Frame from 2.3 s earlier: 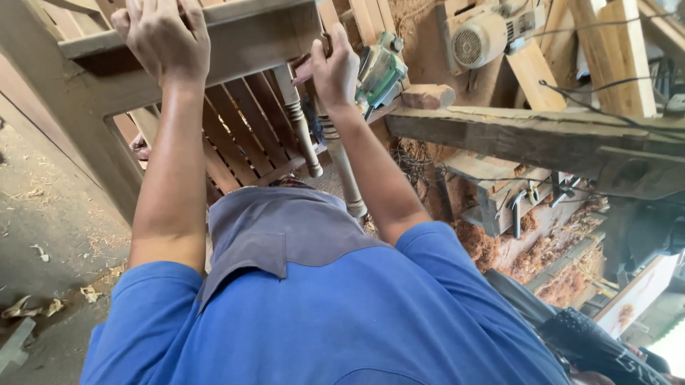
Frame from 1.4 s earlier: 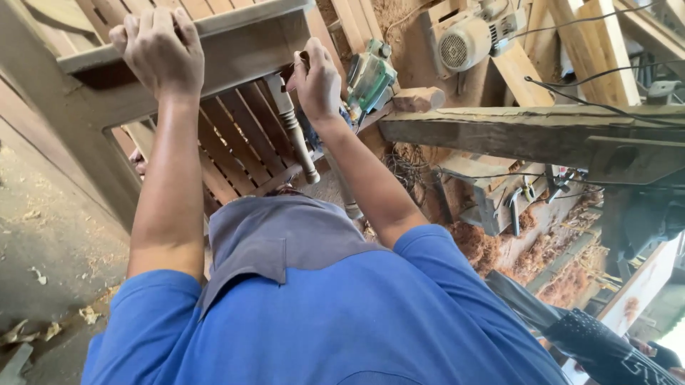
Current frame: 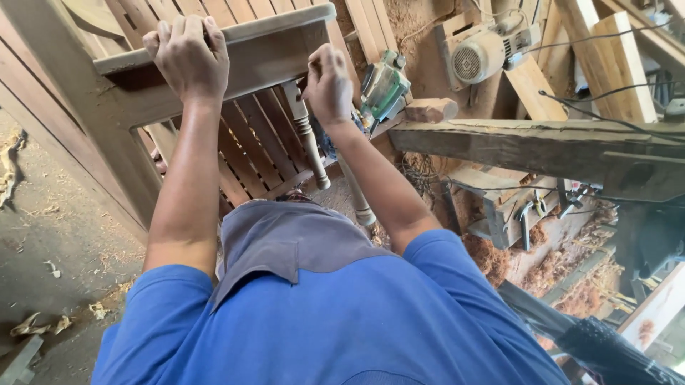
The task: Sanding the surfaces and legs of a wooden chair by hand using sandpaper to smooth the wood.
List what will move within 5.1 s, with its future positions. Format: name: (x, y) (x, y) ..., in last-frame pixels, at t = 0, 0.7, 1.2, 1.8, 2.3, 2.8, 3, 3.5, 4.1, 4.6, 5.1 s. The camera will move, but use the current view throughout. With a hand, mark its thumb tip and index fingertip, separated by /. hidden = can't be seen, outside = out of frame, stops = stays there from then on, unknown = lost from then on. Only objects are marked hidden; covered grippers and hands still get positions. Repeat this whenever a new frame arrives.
wooden chair: (233, 73) (232, 75) (238, 58) (206, 68) (206, 68) (184, 76) (189, 88) (222, 96) (251, 150) (219, 119) (197, 103)
folded brown sandpaper: (305, 83) (310, 85) (333, 82) (362, 95) (318, 78) (297, 73) (308, 77) (383, 159) (385, 204) (230, 244) (141, 159)
left hand: (203, 18)/(205, 26) (204, 19)/(204, 30) (211, 25)/(215, 31) (329, 94)/(304, 91) (162, 104)/(142, 96) (139, 176)/(104, 171) (149, 178)/(101, 171) (189, 218)/(133, 228) (240, 266)/(205, 255) (151, 192)/(147, 188) (137, 216)/(151, 202)
right hand: (315, 59)/(316, 56) (316, 57)/(319, 56) (356, 66)/(360, 66) (378, 97)/(387, 94) (320, 68)/(327, 71) (309, 66)/(297, 63) (322, 66)/(319, 65) (389, 143)/(401, 143) (390, 195)/(392, 190) (229, 249)/(224, 235) (136, 157)/(129, 148)

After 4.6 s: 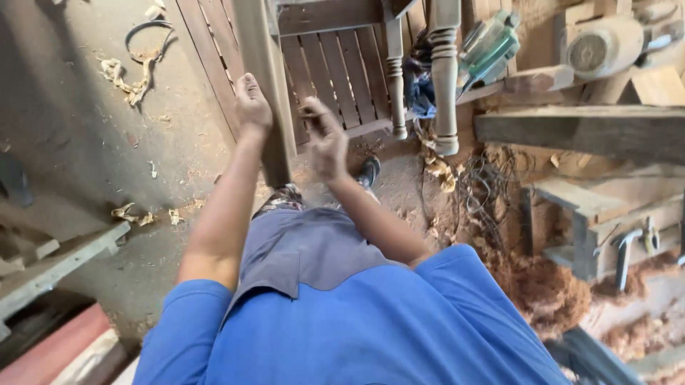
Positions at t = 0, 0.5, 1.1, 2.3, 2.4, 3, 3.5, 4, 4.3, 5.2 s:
wooden chair: (326, 13) outside outside (253, 97) (261, 117) (261, 117) (261, 117) (261, 117) (261, 117) outside
folded brown sandpaper: (310, 115) (257, 15) (273, 57) (263, 120) (270, 160) (268, 170) (261, 191) (257, 167) (260, 138) outside
left hand: (251, 73)/(248, 72) (238, 77)/(250, 76) (231, 75)/(242, 83) (209, 93)/(234, 85) (196, 121)/(222, 107) (146, 241)/(171, 232) (177, 239)/(188, 237) (181, 238)/(195, 242) (189, 235)/(198, 238) (254, 94)/(243, 93)
right hand: (307, 122)/(308, 102) (254, 14)/outside (262, 46)/(264, 65) (254, 125)/(262, 112) (261, 161)/(269, 149) (246, 175)/(269, 158) (269, 201)/(282, 184) (250, 180)/(282, 124) (245, 146)/(285, 108) outside/(245, 14)

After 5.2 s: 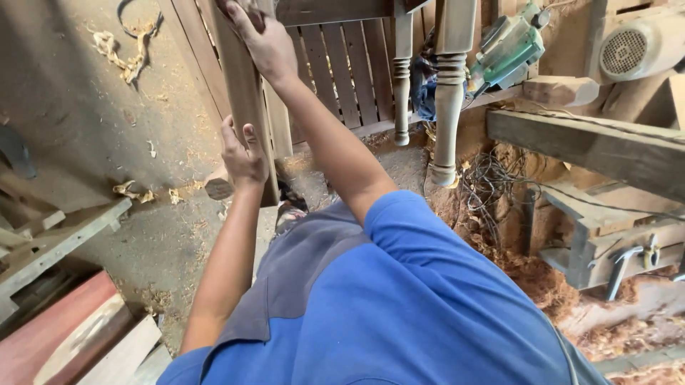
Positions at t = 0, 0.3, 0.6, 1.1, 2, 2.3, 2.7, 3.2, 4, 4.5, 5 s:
wooden chair: (326, 11) outside outside outside outside outside outside outside outside outside outside
folded brown sandpaper: (246, 15) (267, 12) outside outside (259, 4) (289, 6) outside (371, 8) (428, 12) (462, 19) outside
left hand: (248, 131)/(239, 119) (251, 127)/(247, 126) (249, 128)/(246, 125) (250, 129)/(248, 132) (248, 129)/(247, 132) (249, 129)/(249, 134) (251, 128)/(250, 133) (254, 125)/(252, 127) (249, 119)/(246, 127) (249, 114)/(242, 119) (255, 110)/(255, 122)
right hand: (232, 16)/(241, 38) (258, 23)/(262, 28) (243, 2)/(253, 29) (246, 6)/(248, 9) (269, 16)/(253, 9) (280, 9)/(281, 25) outside/(267, 9) outside/(368, 26) (411, 14)/(428, 19) (461, 13)/(472, 18) outside

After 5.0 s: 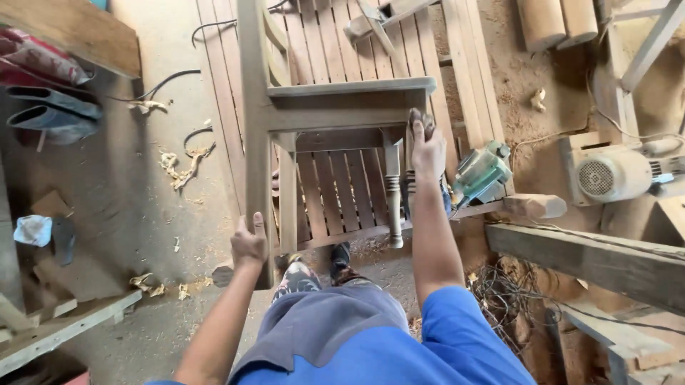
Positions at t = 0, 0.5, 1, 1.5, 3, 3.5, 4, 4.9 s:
wooden chair: (326, 115) (331, 119) (333, 133) (317, 136) (337, 133) (355, 132) (364, 157) (328, 171)
folded brown sandpaper: (422, 124) (423, 125) (439, 201) (530, 249) (452, 199) (506, 219) (520, 231) (450, 248)
left hand: (263, 214)/(263, 224) (261, 217)/(258, 225) (252, 166)/(228, 155) (391, 117)/(361, 102) (412, 194)/(408, 209) (435, 223)/(423, 223) (375, 264)/(375, 273) (289, 265)/(283, 258)
right hand: (414, 124)/(425, 136) (416, 121)/(427, 132) (439, 197)/(433, 210) (528, 248)/(518, 252) (449, 202)/(440, 209) (506, 220)/(497, 220) (522, 242)/(515, 233) (448, 247)/(442, 251)

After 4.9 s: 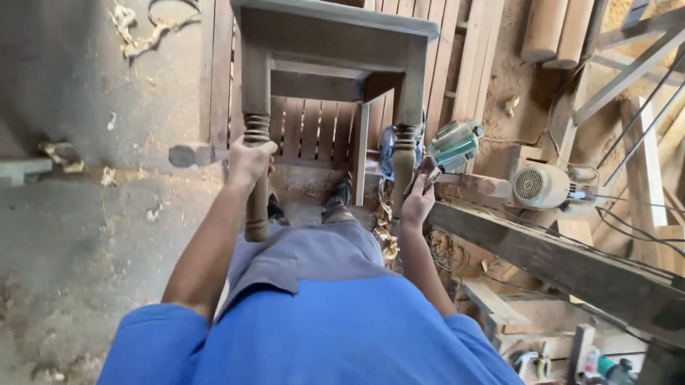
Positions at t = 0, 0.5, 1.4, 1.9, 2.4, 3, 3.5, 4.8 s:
wooden chair: (326, 75) (334, 49) (321, 42) (321, 42) (329, 34) (320, 43) stops
folded brown sandpaper: (425, 173) (421, 142) (354, 82) (243, 23) (285, 74) hidden hidden (231, 46)
left hand: (271, 147)/(265, 139) (303, 16)/outside (249, 187)/(243, 200) (188, 165)/(189, 156) (276, 46)/(239, 5) (260, 11)/outside outside (252, 52)/(219, 32)
right hand: (424, 171)/(416, 175) (419, 147)/(419, 144) (353, 92)/(360, 81) (230, 31)/(267, 43) (301, 54)/(296, 49) (417, 35)/(425, 45) (415, 39)/(420, 49) (415, 47)/(421, 58)

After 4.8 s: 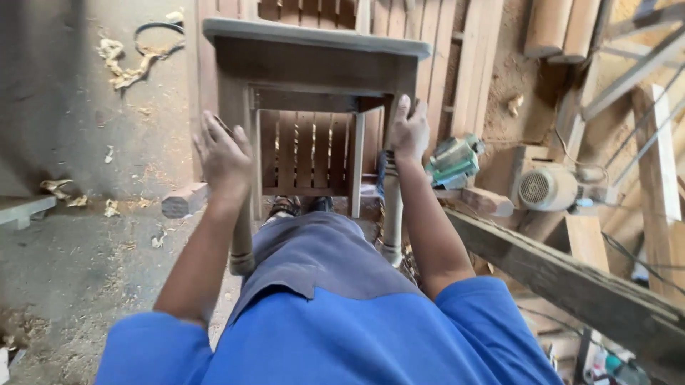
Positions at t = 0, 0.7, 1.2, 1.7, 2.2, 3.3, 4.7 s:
left hand: (238, 127)/(204, 109) (237, 79)/(210, 75) (242, 100)/(207, 95) (251, 131)/(204, 126) (248, 94)/(207, 78) (279, 111)/(215, 85) (257, 80)/(209, 69)

